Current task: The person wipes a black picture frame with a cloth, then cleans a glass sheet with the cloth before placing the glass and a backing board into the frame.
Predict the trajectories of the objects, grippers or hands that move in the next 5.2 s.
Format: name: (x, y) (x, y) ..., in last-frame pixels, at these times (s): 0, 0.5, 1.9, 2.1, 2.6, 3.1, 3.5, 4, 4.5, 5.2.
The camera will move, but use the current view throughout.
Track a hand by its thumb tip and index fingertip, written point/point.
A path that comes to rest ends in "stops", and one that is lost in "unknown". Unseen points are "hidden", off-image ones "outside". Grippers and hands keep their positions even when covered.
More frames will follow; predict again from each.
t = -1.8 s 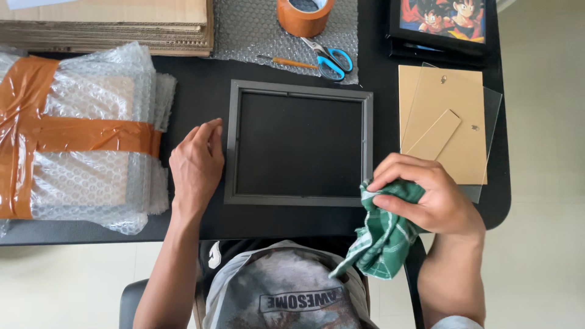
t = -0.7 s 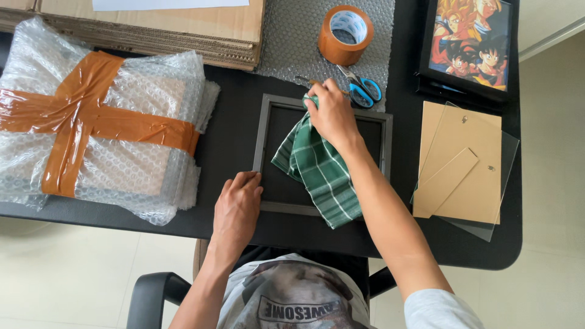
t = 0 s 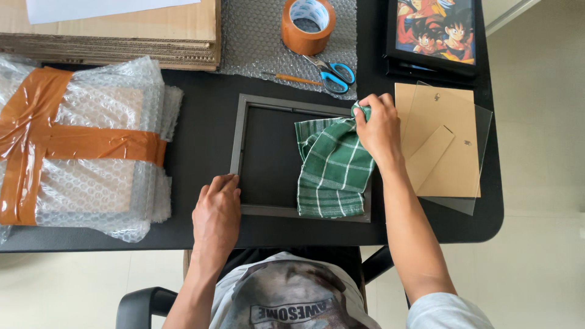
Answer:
black picture frame: (301, 158) (303, 161) (285, 151) (290, 150) (293, 149) (296, 150) (293, 150) (301, 165) (301, 156) (307, 151)
green plaid cloth: (334, 164) (510, 136) (403, 218) (406, 228) (399, 229) (359, 226) (348, 231) (333, 246) (327, 238) (386, 232)
left hand: (238, 192)/(238, 180) (288, 196)/(279, 178) (311, 209)/(310, 197) (306, 215)/(306, 198) (258, 212)/(255, 203) (254, 215)/(243, 203) (230, 208)/(227, 187) (231, 211)/(236, 190) (235, 207)/(220, 179) (314, 220)/(318, 200)
right hand: (361, 113)/(365, 108) (579, 107)/outside (356, 182)/(358, 176) (360, 207)/(358, 202) (336, 211)/(336, 205) (291, 213)/(293, 208) (293, 216)/(293, 211) (329, 217)/(329, 209) (254, 215)/(252, 212) (401, 194)/(405, 189)

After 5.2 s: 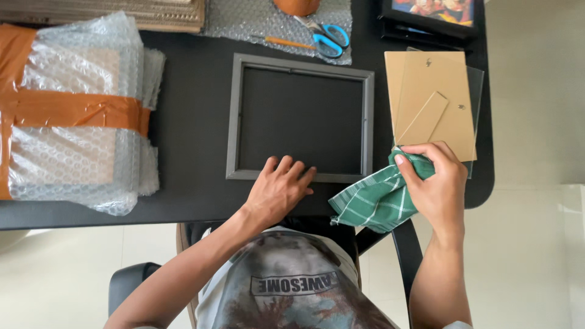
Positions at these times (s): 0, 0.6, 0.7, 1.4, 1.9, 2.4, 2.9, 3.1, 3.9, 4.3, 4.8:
black picture frame: (301, 118) (257, 13) outside (279, 131) (283, 132) (288, 139) (286, 138) (286, 139) (286, 142) (279, 140) (283, 148)
green plaid cloth: (382, 196) (485, 161) (483, 165) (452, 166) (401, 171) (367, 158) (388, 219) (387, 193) (348, 137) (297, 110) (307, 140)
left hand: (310, 190)/(313, 168) outside/(246, 8) outside (208, 112)/(228, 126) (229, 126)/(222, 124) (307, 99)/(306, 68) (311, 93)/(313, 69) (327, 137)/(326, 98) (341, 209)/(342, 173) (339, 203)/(327, 194) (337, 249)/(326, 236)
right hand: (398, 158)/(402, 153) (553, 127)/(566, 124) (546, 128)/(559, 126) (503, 120)/(514, 117) (416, 125)/(415, 116) (341, 110)/(337, 98) (347, 188)/(339, 178) (371, 155)/(364, 146) (306, 77)/(307, 69) (229, 68)/(230, 62) (222, 146)/(218, 138)

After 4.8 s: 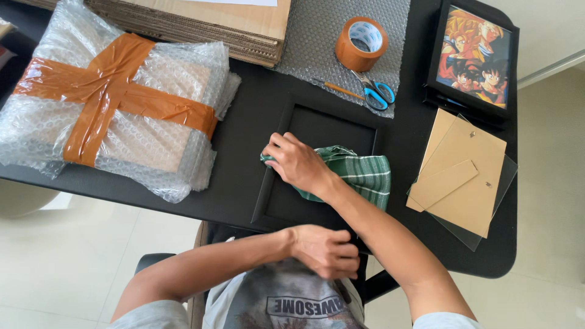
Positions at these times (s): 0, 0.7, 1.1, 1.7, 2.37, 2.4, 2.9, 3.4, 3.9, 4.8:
black picture frame: (322, 175) (323, 163) (326, 167) (329, 167) (331, 167) (331, 167) (334, 169) (337, 160) (347, 134) (436, 76)
green plaid cloth: (346, 174) (347, 185) (359, 187) (384, 179) (412, 198) (411, 199) (418, 165) (420, 158) (417, 156) (372, 152)
left hand: (358, 280)/(348, 265) (292, 126)/(282, 114) (288, 129)/(281, 114) (289, 180)/(290, 172) (320, 237)/(318, 226) (320, 237)/(319, 226) (319, 240)/(319, 228) (317, 234)/(318, 214) (321, 200)/(319, 179) (390, 37)/(357, 37)
right hand: (269, 162)/(268, 154) (269, 187)/(268, 181) (303, 232)/(293, 228) (358, 238)/(354, 236) (382, 237)/(376, 232) (386, 235)/(380, 229) (380, 140)/(381, 134) (423, 138)/(423, 128) (393, 160)/(397, 151) (358, 129)/(356, 118)

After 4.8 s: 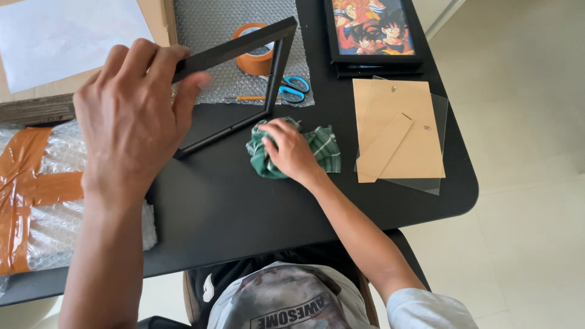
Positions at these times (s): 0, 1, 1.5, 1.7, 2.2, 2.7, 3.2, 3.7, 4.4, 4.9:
black picture frame: (219, 90) (421, 131) (408, 135) (406, 134) (380, 126) stops
green plaid cloth: (292, 149) (301, 151) (298, 151) (297, 151) (277, 145) (215, 123) (52, 24) (105, 47) (110, 74) (110, 74)
roll of orange packing tape: (256, 49) (256, 49) (256, 49) (256, 49) (256, 49) (256, 49) (256, 49) (256, 49) (252, 50) outside
left hand: (200, 59)/(178, 69) (372, 211)/(377, 189) (302, 185)/(288, 138) (299, 186)/(289, 140) (291, 163)/(272, 123) (210, 134)/(178, 93) (47, 32)/outside (87, 41)/(45, 26) (212, 110)/(201, 94) (237, 132)/(227, 115)
right hand: (272, 133)/(266, 123) (468, 169)/(464, 158) (450, 166)/(455, 163) (438, 158)/(444, 153) (275, 159)/(275, 119) (215, 123)/(212, 87) (216, 106)/(213, 86) (198, 86)/(197, 65) (240, 71)/(247, 59) (71, 32)/(80, 13)

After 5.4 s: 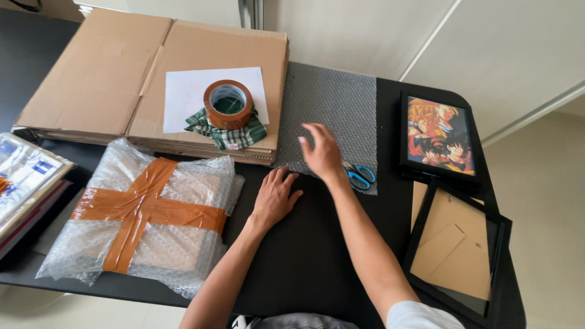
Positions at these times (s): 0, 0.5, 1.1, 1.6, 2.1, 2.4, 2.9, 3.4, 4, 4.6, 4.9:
black picture frame: (456, 249) (456, 249) (456, 249) (456, 249) (456, 249) (456, 249) (474, 253) (487, 248) (344, 252) (323, 241) (326, 240)
blue-handled scissors: (357, 175) (352, 168) (315, 133) (219, 99) (193, 120) stops
thin orange pencil-like tool: (335, 178) (336, 180) (223, 100) (173, 111) (175, 110) (172, 107) hidden hidden (175, 116) stops
left hand: (301, 195)/(297, 178) (323, 180)/(322, 175) (236, 123)/(230, 120) (166, 104)/(163, 114) (181, 114)/(183, 113) (208, 116)/(209, 114) (410, 220)/(410, 215) (419, 247)/(411, 226) (255, 228)/(274, 221) (271, 250)/(265, 239) (304, 233)/(282, 204)
right hand: (299, 139)/(301, 124) (350, 177)/(355, 167) (314, 137)/(314, 128) (205, 97)/(218, 91) (231, 148)/(233, 133) (328, 197)/(328, 185) (502, 259)/(509, 254) (528, 284)/(536, 280) (353, 318)/(350, 303) (322, 295)/(326, 281) (379, 265)/(385, 256)

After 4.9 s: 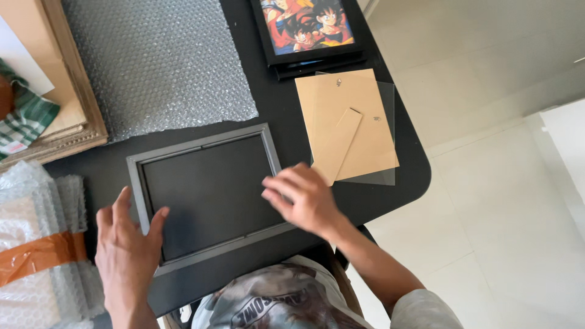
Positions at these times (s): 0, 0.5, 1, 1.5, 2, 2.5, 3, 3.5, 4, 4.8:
black picture frame: (212, 197) (212, 197) (212, 197) (212, 197) (212, 197) (212, 197) (211, 192) (182, 203) (230, 189) (223, 198)
clear glass sheet: (354, 128) (350, 130) (353, 127) (274, 176) (221, 197) (219, 191) (288, 124) (405, 56) (272, 172) (235, 194)
left hand: (165, 210)/(121, 192) (319, 139)/(304, 134) (315, 131)/(299, 125) (127, 143)/(177, 140) (153, 223)/(153, 203) (146, 222)/(145, 204) (221, 280)/(213, 248) (115, 127)/(107, 139) (194, 140)/(189, 144) (172, 217)/(158, 205)
right hand: (259, 203)/(262, 191) (385, 130)/(398, 132) (396, 120)/(396, 123) (308, 100)/(303, 95) (208, 150)/(208, 147) (267, 156)/(277, 138) (343, 128)/(334, 121) (417, 89)/(421, 83) (324, 138)/(315, 133) (274, 163)/(284, 150)

